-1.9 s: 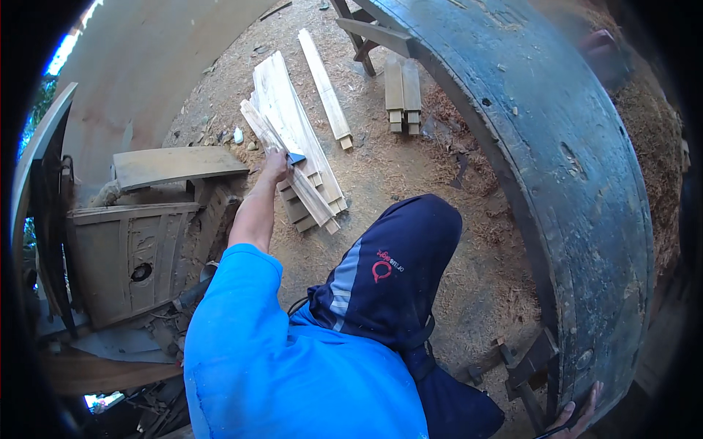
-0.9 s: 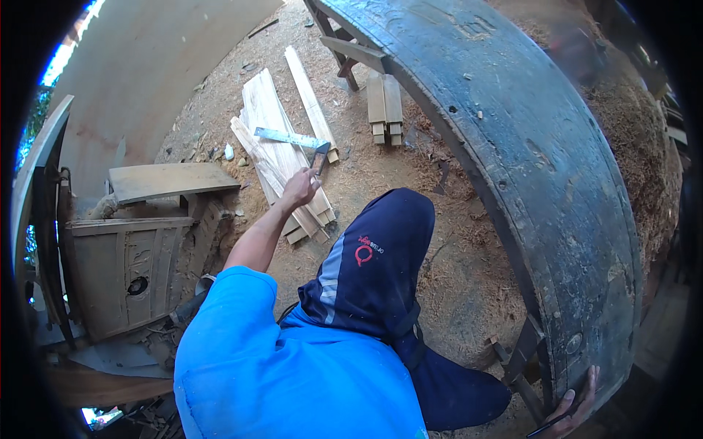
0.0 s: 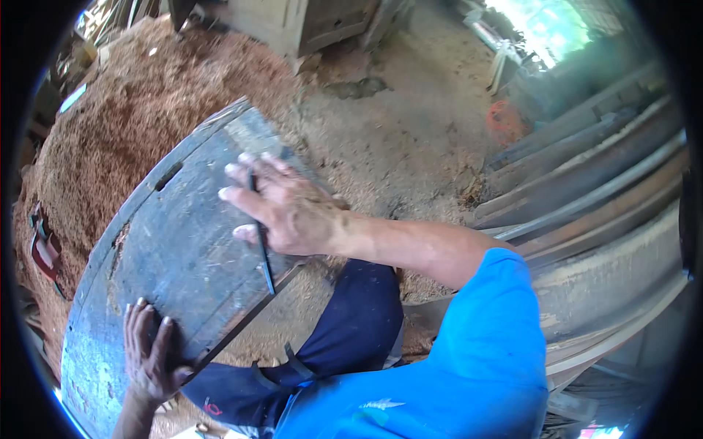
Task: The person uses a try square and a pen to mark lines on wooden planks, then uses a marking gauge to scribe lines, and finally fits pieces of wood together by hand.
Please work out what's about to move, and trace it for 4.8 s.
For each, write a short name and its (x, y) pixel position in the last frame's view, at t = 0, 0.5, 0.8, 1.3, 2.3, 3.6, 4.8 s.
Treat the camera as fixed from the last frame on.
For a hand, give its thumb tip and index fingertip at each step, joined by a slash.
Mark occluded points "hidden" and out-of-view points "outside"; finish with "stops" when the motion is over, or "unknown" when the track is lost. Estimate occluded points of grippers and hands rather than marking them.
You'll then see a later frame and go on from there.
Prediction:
black pen: (261, 239) (272, 229) (273, 234) (267, 234) hidden hidden hidden
left hand: (194, 369)/(165, 318) (189, 359)/(180, 318) (191, 358)/(186, 322) (184, 353)/(178, 318) (252, 218)/(235, 219) (423, 39)/(417, 42) (466, 13)/(464, 13)
right hand: (241, 231)/(235, 193) (256, 227)/(247, 197) (258, 231)/(248, 202) (251, 222)/(242, 199) unknown

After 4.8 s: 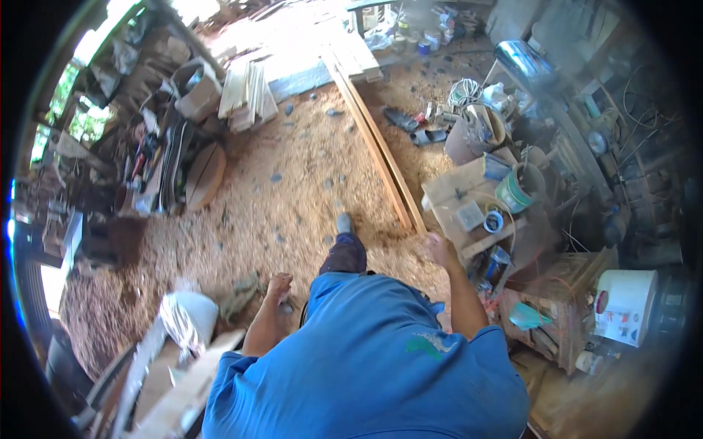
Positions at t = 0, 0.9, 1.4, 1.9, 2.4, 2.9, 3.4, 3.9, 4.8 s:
pair of long brown wooden beams: (371, 137) (371, 137) (349, 118) (331, 142) (328, 143) (330, 144) (331, 143) (312, 139) (370, 137)
left hand: (287, 283)/(286, 285) (284, 85)/(281, 87) (354, 71)/(357, 71) (363, 104)/(360, 105) (352, 106)/(359, 110) (359, 102)/(358, 106) (355, 101)/(352, 102) (341, 95)/(333, 92) (346, 45)/(339, 45)
right hand: (425, 243)/(427, 237) (364, 95)/(366, 99) (361, 113)/(355, 121) (360, 126)/(360, 124) (362, 126)/(363, 126) (362, 137)/(364, 139) (364, 138)/(370, 132) (341, 138)/(349, 134) (341, 123)/(357, 113)

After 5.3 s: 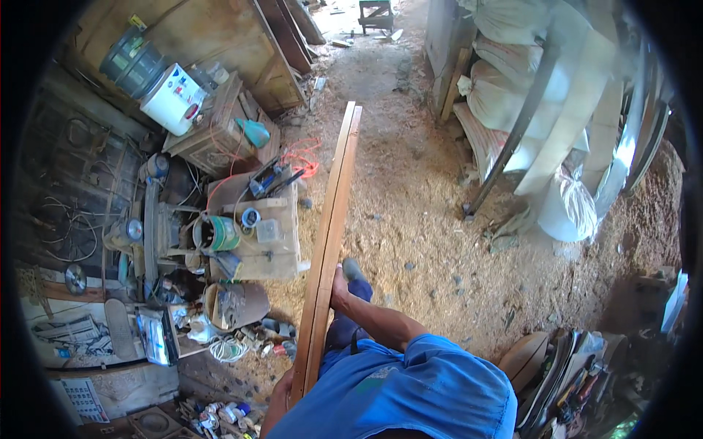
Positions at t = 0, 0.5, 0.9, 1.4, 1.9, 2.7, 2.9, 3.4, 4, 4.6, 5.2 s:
pair of long brown wooden beams: (320, 285) (341, 183) (340, 137) (353, 87) (368, 51) (380, 42) (385, 34) (395, 36) (397, 26) (399, 13) (396, 10)
left hand: (304, 357)/(311, 367) (303, 225)/(309, 243) (315, 129)/(318, 148) (335, 49)/(337, 63) (350, 17)/(352, 27) (369, 15)/(372, 23) (371, 16)/(375, 25) (376, 16)/(380, 24) (371, 11)/(370, 21) (383, 17)/(373, 16) (385, 2)/(376, 2)
right hand: (340, 262)/(320, 268) (350, 143)/(331, 148) (357, 92)/(342, 96) (371, 34)/(362, 39) (376, 12)/(369, 16) (386, 5)/(384, 13) outside/(383, 5) (375, 1)/(389, 0) outside outside outside

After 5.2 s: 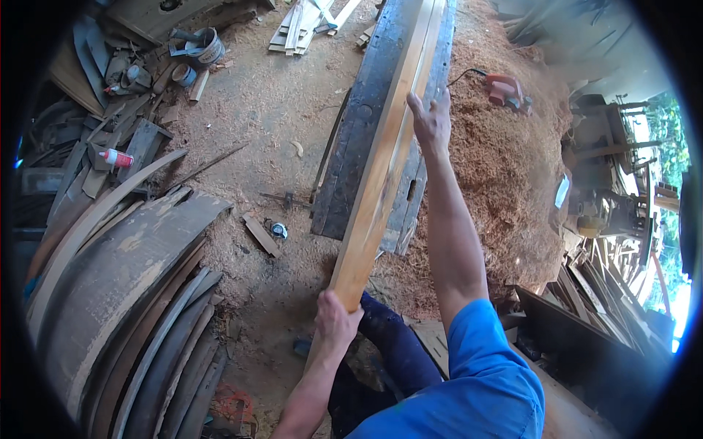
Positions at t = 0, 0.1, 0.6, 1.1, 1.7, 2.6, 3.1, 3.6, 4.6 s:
pair of long brown wooden beams: (400, 115) (400, 100) (386, 137) stops
left hand: (357, 309)/(331, 291) (368, 281)/(337, 257) (283, 402)/(271, 389) (256, 420)/(251, 414) (228, 412)/(224, 405) (195, 300)/(195, 288) (176, 235)/(175, 228) (192, 204)/(189, 204) (173, 171)/(173, 172)
right hand: (402, 105)/(441, 99) (409, 183)/(436, 166) (345, 374)/(352, 360) (333, 404)/(339, 391) (328, 382)/(333, 369) (349, 362)/(355, 356) (341, 339)/(348, 331) (398, 293)/(400, 286) (355, 313)/(352, 320)

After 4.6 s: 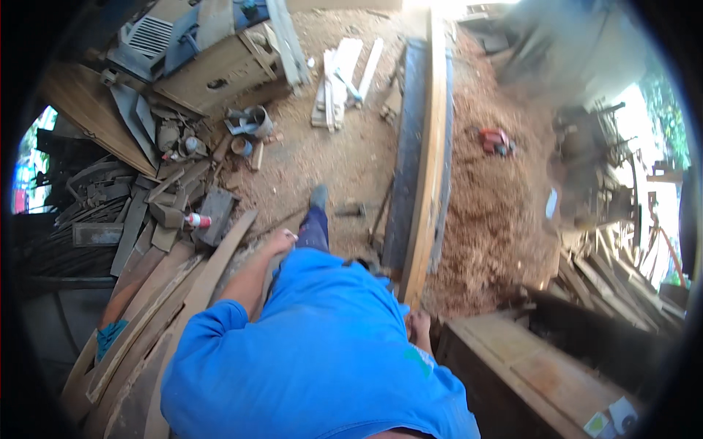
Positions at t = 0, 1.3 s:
pair of pale wooden strips: (283, 33) outside
left hand: (294, 238)/(288, 237) (253, 71)/(284, 72)
right hand: (408, 308)/(406, 313) (360, 201)/(369, 200)

